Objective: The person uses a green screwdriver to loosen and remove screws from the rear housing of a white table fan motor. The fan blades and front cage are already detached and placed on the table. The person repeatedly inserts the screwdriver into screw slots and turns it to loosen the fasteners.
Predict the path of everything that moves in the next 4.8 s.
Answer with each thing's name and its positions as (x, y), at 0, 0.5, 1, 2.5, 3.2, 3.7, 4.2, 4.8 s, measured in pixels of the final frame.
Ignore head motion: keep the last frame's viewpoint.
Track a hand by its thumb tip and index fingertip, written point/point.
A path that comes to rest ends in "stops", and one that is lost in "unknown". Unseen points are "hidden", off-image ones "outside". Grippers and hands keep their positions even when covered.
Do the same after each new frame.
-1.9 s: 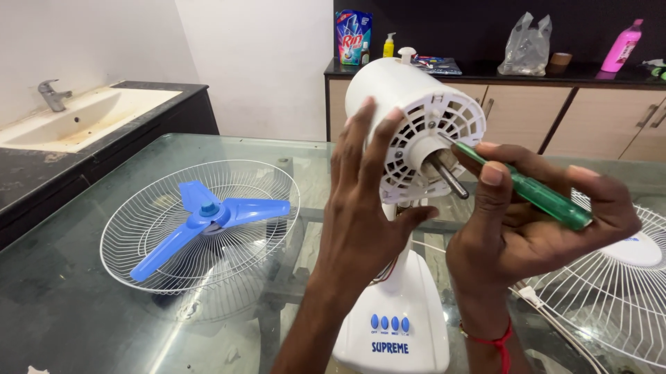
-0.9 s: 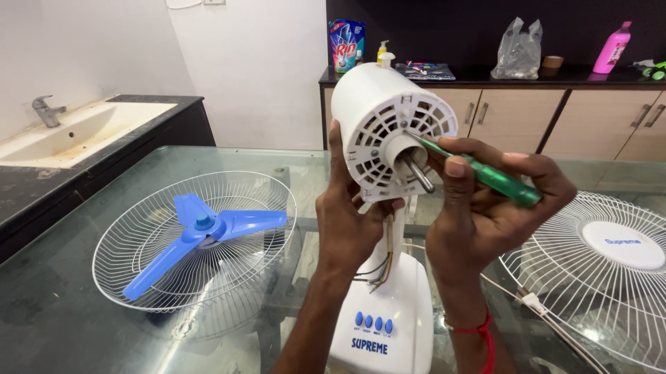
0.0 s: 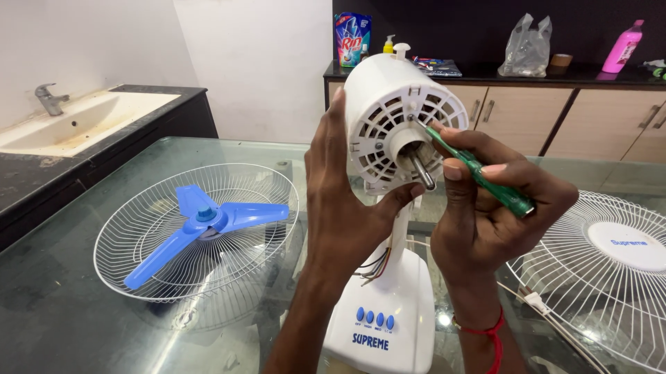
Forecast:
green screwdriver: (475, 167) (466, 168) (454, 169) (462, 164) (464, 164) (465, 165) (457, 166) (455, 167)
left hand: (422, 194)/(336, 98) (413, 188)/(355, 101) (410, 186)/(359, 99) (431, 199)/(362, 105) (418, 190)/(362, 103) (407, 190)/(365, 105) stops
right hand: (453, 161)/(503, 174) (443, 174)/(486, 176) (441, 176)/(534, 192) (446, 176)/(504, 187) (450, 177)/(491, 185) (452, 173)/(469, 186) (441, 178)/(496, 190) (444, 177)/(470, 179)

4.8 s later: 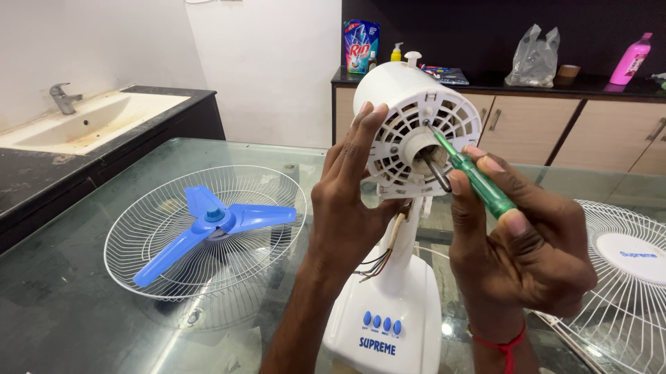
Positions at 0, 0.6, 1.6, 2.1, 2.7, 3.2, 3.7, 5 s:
green screwdriver: (471, 171) (501, 161) (496, 161) (482, 167) (493, 162) (489, 165) (486, 167) (479, 171)
left hand: (418, 194)/(378, 108) (421, 218)/(378, 115) (418, 189)/(371, 128) (431, 203)/(419, 147) (431, 206)/(409, 132) (426, 205)/(405, 131) (437, 211)/(401, 120) (435, 211)/(404, 126)
right hand: (459, 181)/(487, 184) (499, 172)/(565, 190) (489, 184)/(554, 199) (488, 186)/(511, 206) (493, 183)/(561, 202) (487, 184)/(552, 205) (485, 187)/(543, 206) (474, 193)/(524, 200)

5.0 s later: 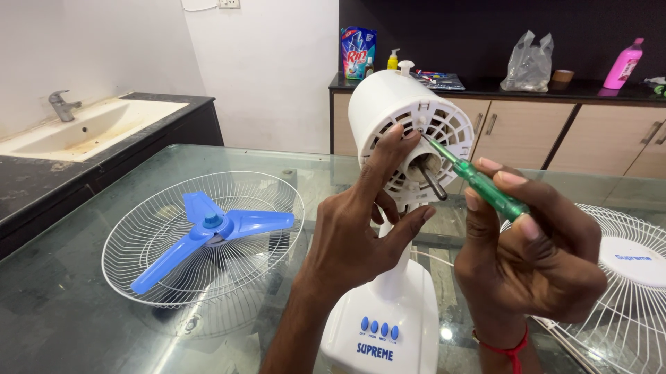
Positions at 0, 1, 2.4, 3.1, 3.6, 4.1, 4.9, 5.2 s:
green screwdriver: (475, 178) (480, 176) (486, 172) (485, 171) (487, 172) (489, 172) (482, 175) (475, 177)
right hand: (469, 200)/(518, 207) (480, 199)/(530, 210) (493, 192)/(546, 212) (494, 188)/(545, 208) (490, 193)/(553, 214) (488, 194)/(554, 215) (479, 199)/(530, 216) (477, 203)/(505, 211)

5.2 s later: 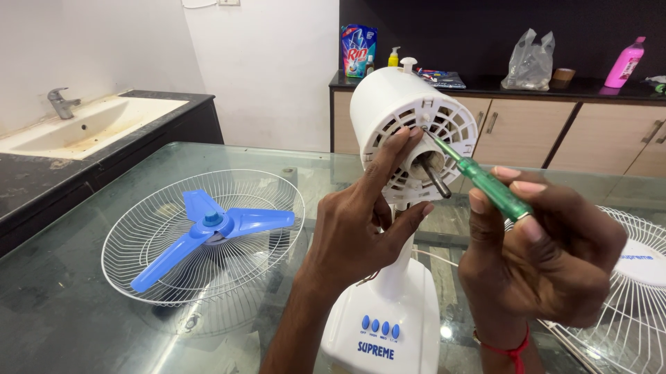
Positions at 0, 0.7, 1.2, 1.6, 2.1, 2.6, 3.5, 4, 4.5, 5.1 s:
right hand: (480, 201)/(510, 209) (482, 202)/(514, 212) (489, 207)/(520, 209) (485, 200)/(541, 215) (479, 203)/(535, 222) (475, 204)/(527, 218) (491, 196)/(550, 214) (488, 200)/(537, 216) (480, 209)/(519, 203) (490, 199)/(527, 197)

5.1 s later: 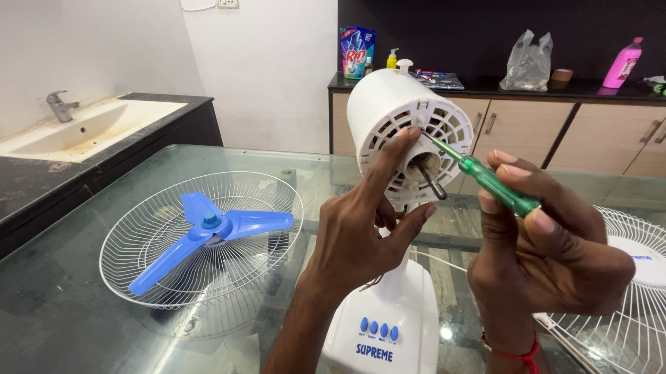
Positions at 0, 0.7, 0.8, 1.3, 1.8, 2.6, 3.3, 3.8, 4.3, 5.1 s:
green screwdriver: (480, 175) (480, 172) (480, 176) (480, 178) (490, 171) (499, 163) (503, 163) (486, 178) (492, 172) (509, 179)
left hand: (434, 213)/(403, 133) (432, 212)/(398, 132) (431, 211)/(400, 131) (432, 212)/(402, 134) (433, 215)/(402, 133) (420, 207)/(392, 131) (416, 218)/(392, 132) (420, 216)/(394, 130) stops
right hand: (486, 199)/(522, 197) (473, 204)/(537, 213) (479, 202)/(536, 211) (479, 201)/(537, 216) (494, 192)/(552, 201) (494, 188)/(572, 205) (508, 180)/(578, 209) (486, 197)/(560, 220) (490, 192)/(565, 221) (506, 194)/(576, 214)

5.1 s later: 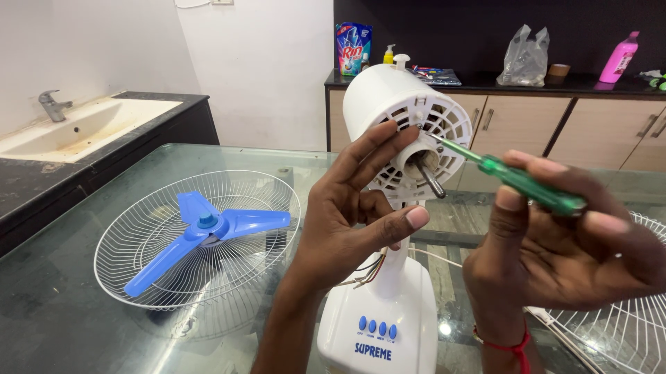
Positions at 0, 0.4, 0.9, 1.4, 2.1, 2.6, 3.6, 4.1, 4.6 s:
green screwdriver: (506, 175) (556, 185) (503, 182) (495, 181) (492, 185) (489, 191) stops
left hand: (419, 216)/(391, 127) (421, 216)/(392, 127) (420, 217)/(390, 127) (419, 218)/(391, 128) (435, 215)/(392, 120) (431, 215)/(388, 123) stops
right hand: (502, 191)/(574, 210) (535, 162)/(560, 145) (468, 170)/(500, 120) (464, 166)/(489, 120) (458, 166)/(492, 123) (453, 166)/(487, 127) stops

